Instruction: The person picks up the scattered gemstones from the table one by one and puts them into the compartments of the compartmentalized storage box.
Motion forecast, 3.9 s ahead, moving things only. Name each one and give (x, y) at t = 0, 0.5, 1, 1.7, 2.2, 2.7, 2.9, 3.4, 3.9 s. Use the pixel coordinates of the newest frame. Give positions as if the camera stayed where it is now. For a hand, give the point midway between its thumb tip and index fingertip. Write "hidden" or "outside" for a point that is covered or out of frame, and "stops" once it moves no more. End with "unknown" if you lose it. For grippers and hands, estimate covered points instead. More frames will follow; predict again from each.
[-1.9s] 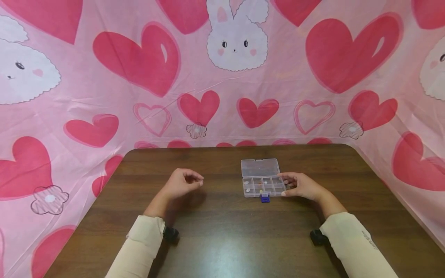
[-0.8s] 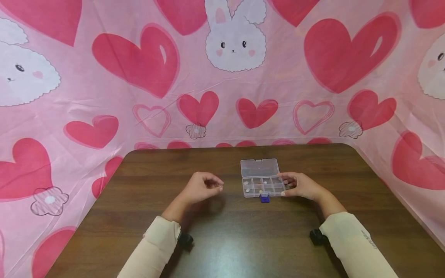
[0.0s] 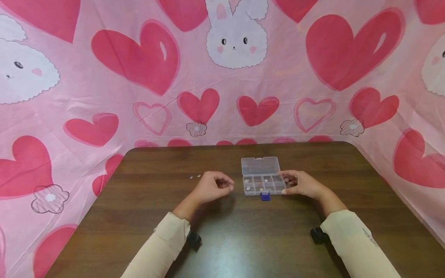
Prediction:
small pale gemstone: (232, 188) (242, 188) (250, 187) (261, 188) (268, 187) hidden hidden hidden hidden
left hand: (232, 188) (242, 190) (251, 188) (263, 189) (269, 188) (268, 186) (266, 185) (261, 186) (253, 187)

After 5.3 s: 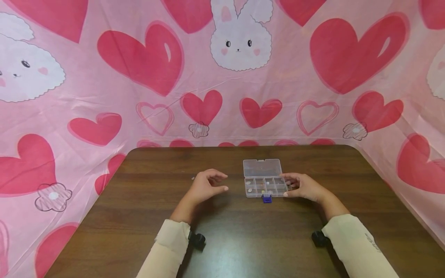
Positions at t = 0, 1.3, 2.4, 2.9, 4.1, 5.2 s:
small pale gemstone: (193, 178) (193, 178) (193, 178) (193, 178) (196, 179) (210, 179)
left hand: (227, 184) (199, 182) (192, 179) (192, 180) (194, 180) (209, 181)

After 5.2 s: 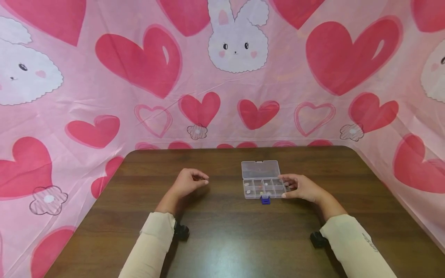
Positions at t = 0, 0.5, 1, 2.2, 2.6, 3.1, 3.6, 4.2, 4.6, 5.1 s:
small pale gemstone: (208, 181) (216, 182) (222, 182) (242, 186) (250, 186) (261, 184) (268, 183) (273, 181) (274, 182) hidden
left hand: (207, 182) (215, 184) (222, 184) (242, 188) (250, 188) (261, 186) (269, 185) (275, 183) (275, 183) (272, 182)

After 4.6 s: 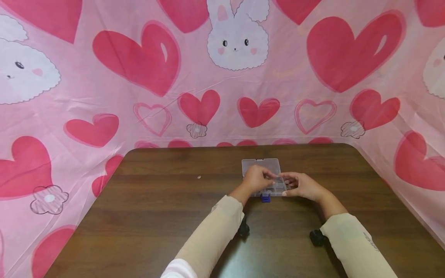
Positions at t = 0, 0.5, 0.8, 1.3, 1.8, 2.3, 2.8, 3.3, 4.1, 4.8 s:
left hand: (276, 181) (272, 181) (268, 177) (257, 179) (245, 179) (237, 179) (225, 179) (206, 178) (199, 179) (200, 179)

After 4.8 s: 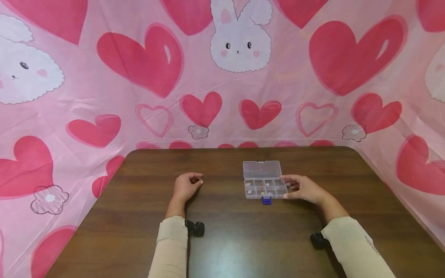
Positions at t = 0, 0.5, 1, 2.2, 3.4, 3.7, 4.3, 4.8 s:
small pale gemstone: (201, 179) (206, 178) (212, 177) (221, 180) (235, 180) (239, 181) (250, 185) (258, 185)
left hand: (201, 180) (206, 178) (212, 179) (221, 183) (235, 183) (239, 183) (252, 188) (259, 187)

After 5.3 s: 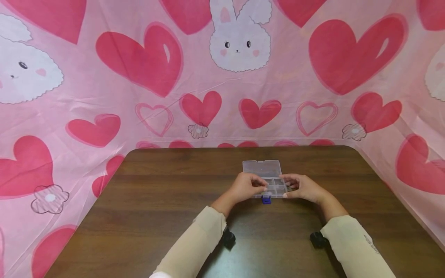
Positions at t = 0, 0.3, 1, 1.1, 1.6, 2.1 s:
small pale gemstone: (267, 187) (271, 187) (277, 187) (277, 188) hidden hidden
left hand: (268, 189) (273, 189) (278, 189) (279, 190) (280, 190) (272, 189)

